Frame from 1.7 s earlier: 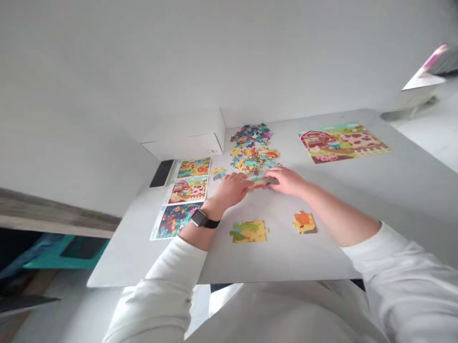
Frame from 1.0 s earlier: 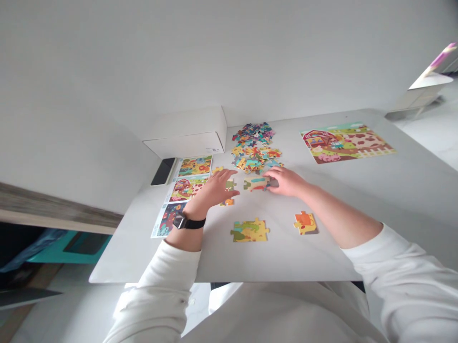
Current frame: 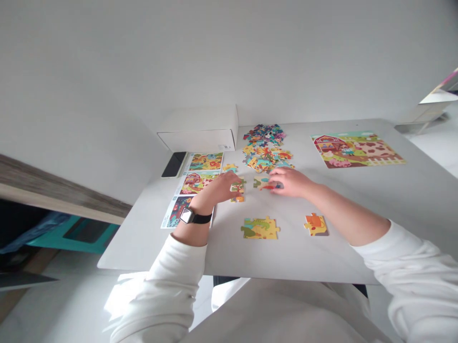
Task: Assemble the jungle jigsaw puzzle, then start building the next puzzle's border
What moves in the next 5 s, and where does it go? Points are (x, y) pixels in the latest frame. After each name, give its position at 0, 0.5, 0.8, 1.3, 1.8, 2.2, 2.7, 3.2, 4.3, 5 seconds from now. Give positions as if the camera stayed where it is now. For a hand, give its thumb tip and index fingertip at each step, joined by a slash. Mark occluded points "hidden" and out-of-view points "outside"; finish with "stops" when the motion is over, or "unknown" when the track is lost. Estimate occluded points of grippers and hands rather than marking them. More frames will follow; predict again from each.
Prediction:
pale puzzle section with blue cloud and red streak: (266, 184) (265, 183) (265, 182) (262, 184) (258, 184) (258, 185) (261, 184) (255, 184) stops
left hand: (239, 193)/(242, 184) (240, 192)/(242, 185) (240, 192)/(242, 184) (240, 193)/(243, 185) (242, 194)/(244, 184) (243, 194)/(249, 186) (243, 192)/(248, 185) (241, 198)/(249, 189) (238, 180)/(237, 176) (240, 178)/(242, 171)
right hand: (272, 191)/(269, 186) (271, 190)/(272, 189) (269, 187)/(267, 186) (263, 188)/(259, 183) (257, 188)/(254, 184) (257, 189)/(254, 186) (271, 180)/(264, 176) (267, 187)/(262, 185) (280, 164)/(274, 162) (289, 158)/(287, 151)

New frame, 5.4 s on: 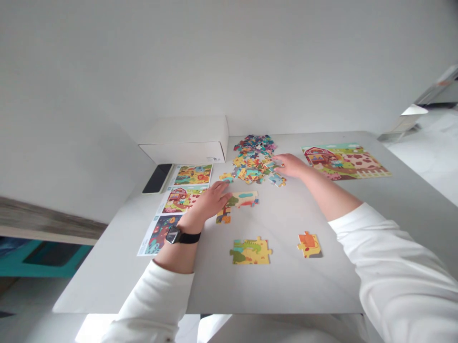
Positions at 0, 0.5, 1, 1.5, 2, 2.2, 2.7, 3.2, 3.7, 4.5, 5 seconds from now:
green and blue puzzle edge piece: (276, 162) (278, 160) (290, 185) (274, 203) (272, 208) (273, 209) (270, 201) (277, 204) (283, 202) stops
left hand: (229, 194)/(233, 184) (229, 193)/(232, 185) (243, 193)/(245, 189) (262, 200)/(260, 208) (262, 204)/(258, 214) (263, 205)/(259, 215) (262, 202)/(257, 209) (269, 215)/(264, 221) (247, 203)/(242, 216) (245, 205)/(250, 209) (249, 206)/(250, 212)
right hand: (274, 169)/(270, 160) (278, 159)/(282, 158) (296, 191)/(300, 189) (280, 205)/(277, 193) (279, 208)/(278, 202) (279, 208)/(278, 202) (281, 205)/(278, 202) (284, 201)/(284, 203) (287, 196)/(289, 199) stops

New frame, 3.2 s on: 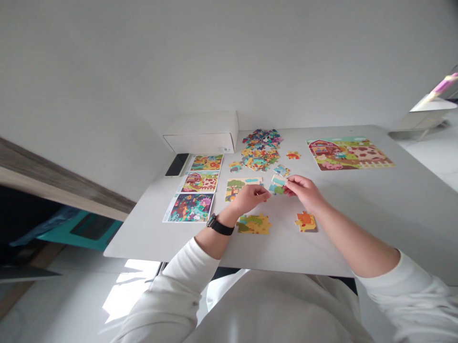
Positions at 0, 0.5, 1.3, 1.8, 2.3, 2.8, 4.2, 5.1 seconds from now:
green and blue puzzle edge piece: (278, 186) (284, 185) (285, 185) (284, 186) (276, 197) (268, 194) (233, 222) (225, 220)
left hand: (270, 194)/(265, 200) (251, 184)/(247, 195) (250, 187)/(254, 191) (254, 187)/(254, 193) (271, 194)/(269, 192) (268, 197)/(263, 194) (231, 226)/(230, 211) (221, 227)/(221, 211)
right hand: (283, 182)/(284, 186) (287, 179)/(289, 183) (287, 179)/(290, 182) (287, 180)/(289, 183) (276, 191)/(275, 193) (274, 195)/(274, 194) (265, 222)/(259, 223) (273, 204)/(267, 203)

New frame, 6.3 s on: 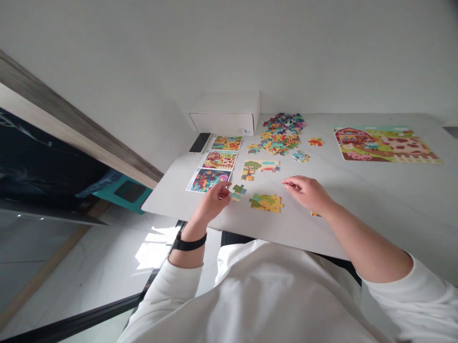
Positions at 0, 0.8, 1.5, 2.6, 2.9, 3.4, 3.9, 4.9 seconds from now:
green and blue puzzle edge piece: (238, 192) (236, 192) (237, 200) (241, 198) (248, 199) stops
yellow and green puzzle section: (266, 203) (266, 203) (266, 203) (267, 202) (273, 202) (276, 203) stops
left hand: (231, 198)/(232, 186) (231, 192)/(227, 186) (235, 205)/(235, 199) (241, 205)/(241, 195) (249, 206)/(248, 195) (250, 205)/(249, 194) (249, 181)/(249, 177) (255, 153)/(250, 162)
right hand: (287, 186)/(281, 186) (286, 187)/(280, 188) (280, 197)/(273, 194) (266, 209)/(262, 202) (273, 210)/(268, 201) (276, 210)/(271, 201) (293, 183)/(289, 178) (298, 158)/(295, 155)

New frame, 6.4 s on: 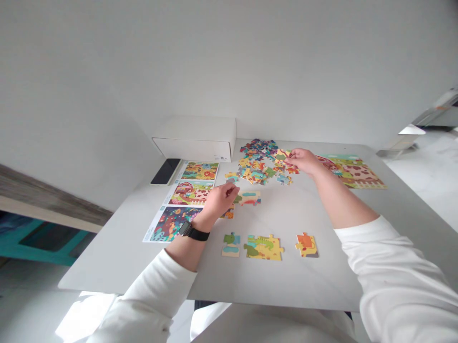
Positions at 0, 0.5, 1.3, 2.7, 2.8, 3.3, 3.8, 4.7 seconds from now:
puzzle piece with brown trunk and leaves: (283, 155) (280, 198) (272, 203) (298, 203) (297, 205) (298, 207) stops
left hand: (238, 189)/(233, 197) (263, 202)/(260, 203) (268, 209)/(262, 215) (261, 199)/(260, 208) (258, 198)/(258, 206) (233, 179)/(242, 196) (210, 175)/(220, 203) (212, 177)/(225, 203)
right hand: (281, 160)/(288, 161) (283, 204)/(283, 202) (279, 207)/(277, 208) (302, 210)/(300, 204) (300, 213)/(298, 207) (304, 214)/(300, 210) (299, 194)/(295, 190) unknown

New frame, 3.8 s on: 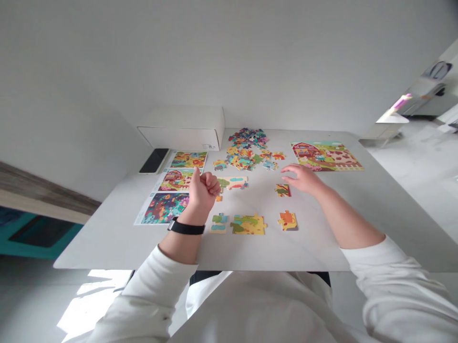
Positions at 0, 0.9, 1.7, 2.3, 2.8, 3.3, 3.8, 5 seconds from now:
puzzle piece with green treetop: hidden hidden (257, 164) (289, 168) (282, 177) (281, 179) stops
left hand: (193, 159)/(205, 185) (196, 161)/(209, 186) (205, 167)/(214, 183) (221, 170)/(223, 187) (222, 170)/(223, 187) (223, 170)/(224, 188) (223, 170)/(224, 188) (226, 172)/(226, 184)

